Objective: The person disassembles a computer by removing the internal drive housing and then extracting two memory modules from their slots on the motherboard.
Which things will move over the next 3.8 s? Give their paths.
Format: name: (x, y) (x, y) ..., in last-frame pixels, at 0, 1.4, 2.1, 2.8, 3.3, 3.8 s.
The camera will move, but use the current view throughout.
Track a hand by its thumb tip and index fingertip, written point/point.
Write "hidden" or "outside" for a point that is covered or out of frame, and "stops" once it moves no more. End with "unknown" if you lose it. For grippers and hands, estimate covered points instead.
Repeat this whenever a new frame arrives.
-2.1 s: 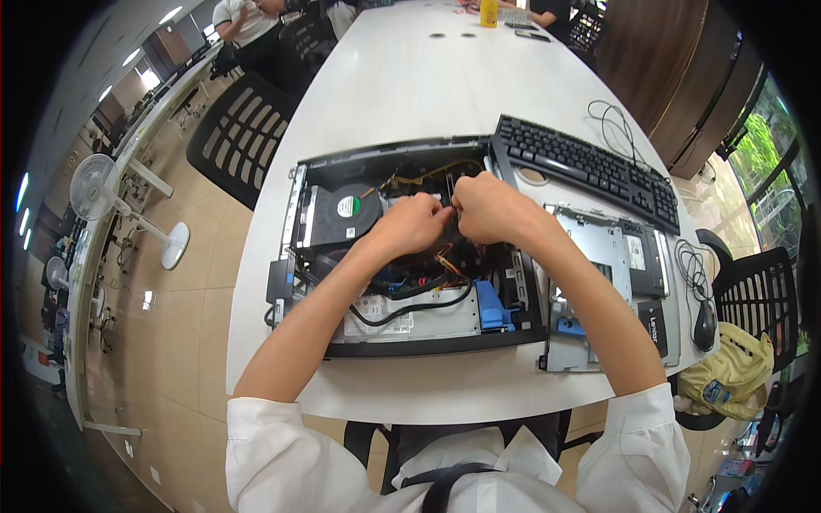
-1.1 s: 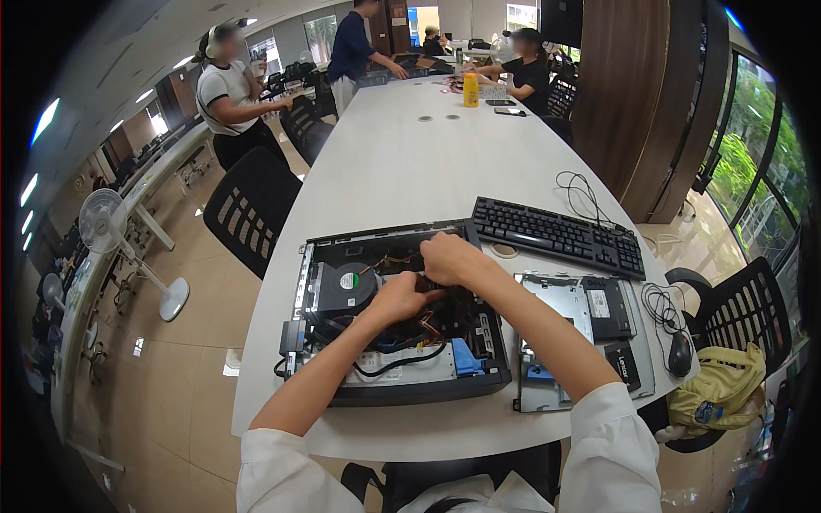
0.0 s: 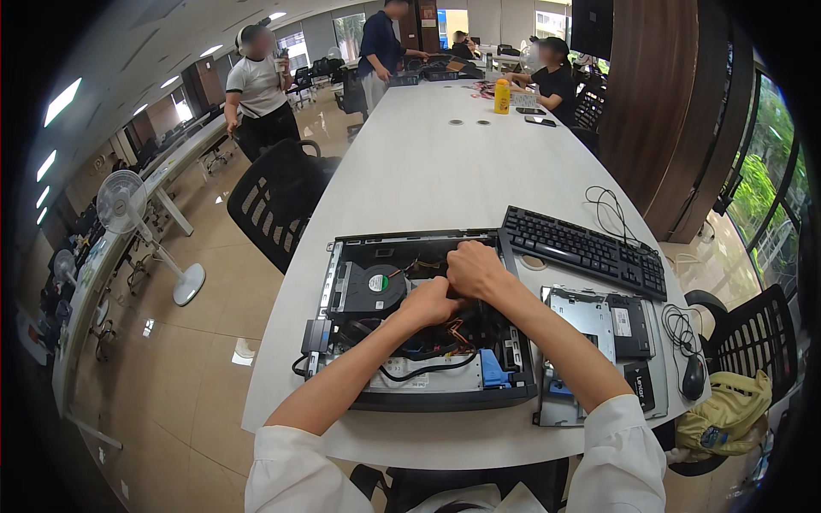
left hand: (470, 307)/(451, 301) (465, 307)/(449, 300) (464, 305)/(450, 304) (450, 337)/(441, 323) (451, 341)/(437, 323) (446, 335)/(440, 320)
right hand: (456, 273)/(460, 271) (460, 263)/(458, 260) (467, 261)/(456, 257) (477, 327)/(429, 269) (476, 334)/(432, 272) (475, 334)/(433, 272)

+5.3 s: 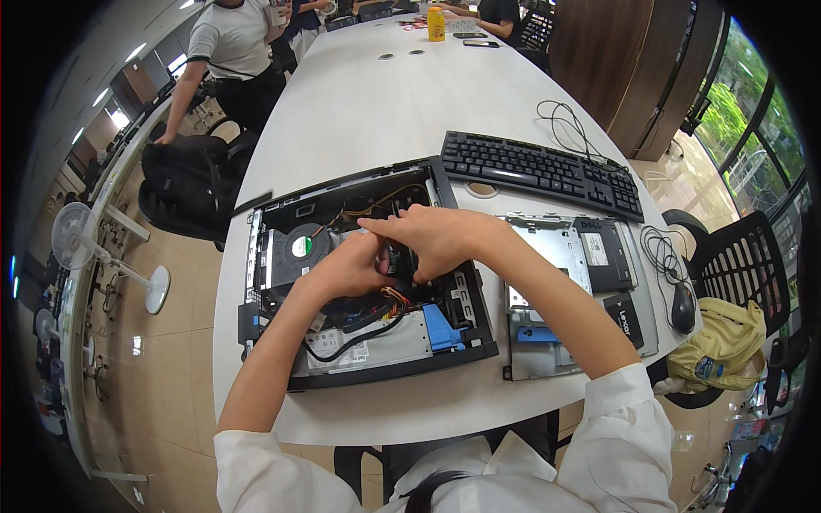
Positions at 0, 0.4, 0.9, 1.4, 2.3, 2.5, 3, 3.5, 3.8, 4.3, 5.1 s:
right hand: (422, 279)/(367, 221) (420, 286)/(366, 223) (418, 287)/(359, 227) (417, 285)/(366, 232) (420, 285)/(366, 228) (421, 284)/(370, 230) (420, 278)/(381, 230) (415, 272)/(375, 233) (420, 276)/(377, 236) (422, 279)/(374, 232) (424, 274)/(383, 238)

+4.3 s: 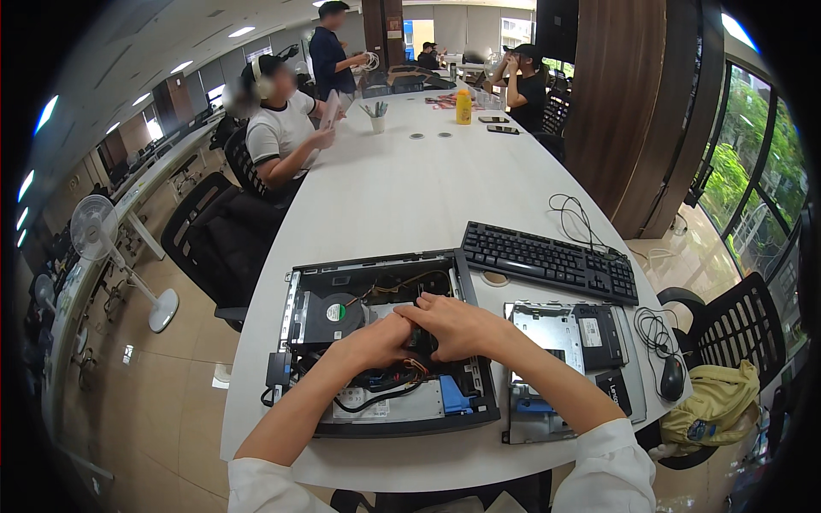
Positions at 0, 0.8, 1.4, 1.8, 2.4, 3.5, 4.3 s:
thin black SATA cable: (266, 396) (266, 396) (266, 396) (266, 396) (266, 396) (266, 396) (219, 333)
left hand: (414, 361)/(408, 345) (415, 355)/(399, 344) (416, 360)/(409, 332) (422, 351)/(406, 341) (427, 349)/(412, 336) (375, 386)/(369, 357) (220, 334)/(236, 338)
right hand: (436, 353)/(399, 307) (438, 349)/(406, 313) (444, 352)/(405, 307) (443, 348)/(404, 302) (448, 348)/(413, 305) (458, 433)/(448, 390) (456, 426)/(449, 389)

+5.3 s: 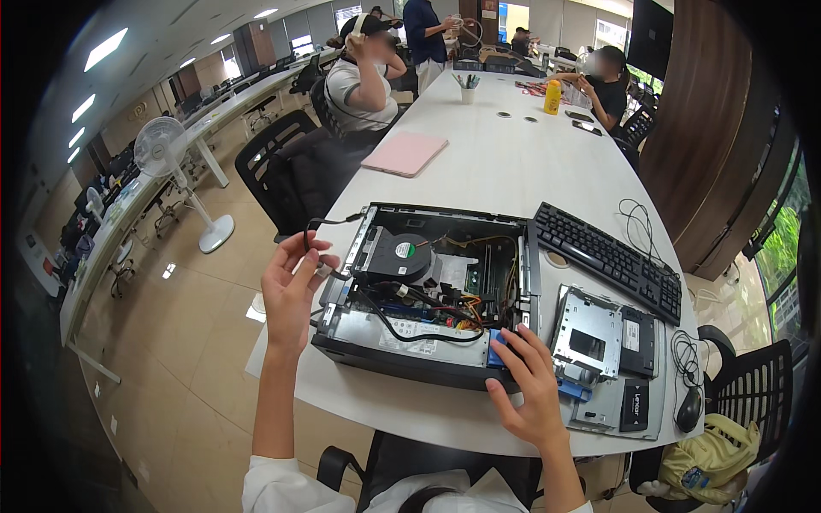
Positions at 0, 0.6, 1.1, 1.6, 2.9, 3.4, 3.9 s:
left hand: (311, 251)/(315, 238) (309, 254)/(318, 252) (325, 265)/(323, 254) (333, 270)/(324, 254) (324, 268)/(316, 239) stops

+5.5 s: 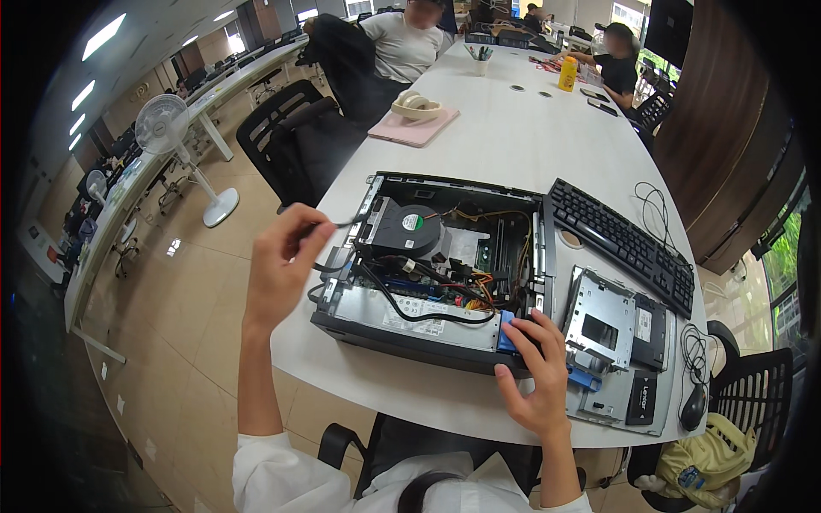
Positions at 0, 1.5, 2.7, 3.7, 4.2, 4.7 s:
left hand: (325, 226)/(324, 231) (447, 302)/(440, 286) (433, 307)/(440, 298) (422, 295)/(431, 299) (437, 283)/(452, 274) (431, 273)/(446, 265)

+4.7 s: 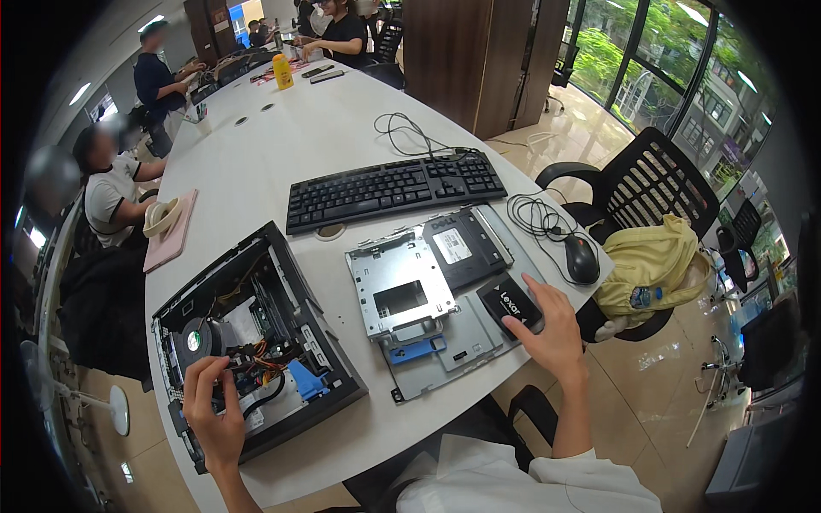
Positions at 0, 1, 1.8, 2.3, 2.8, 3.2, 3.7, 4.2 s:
black Lexar SSD: (509, 305) (526, 278) (372, 285) (369, 289) (373, 292) (380, 294) (390, 296) (397, 301)
thick black SATA cable: (263, 399) (263, 399) (240, 399) (167, 351) (193, 382) (205, 366) (203, 343) (203, 343)
left hand: (223, 378)/(223, 364) (249, 347)/(246, 362) (236, 396)/(233, 388) (178, 365)/(182, 365) (195, 380)/(199, 378) (228, 379)/(223, 373) (236, 395)/(239, 383) (209, 403)/(208, 398)
right hand: (513, 318)/(527, 279) (533, 276)/(540, 256) (379, 281)/(388, 238) (377, 282)/(387, 241) (382, 286)/(391, 243) (391, 290)/(399, 247) (400, 291)/(410, 251) (406, 296)/(416, 254)

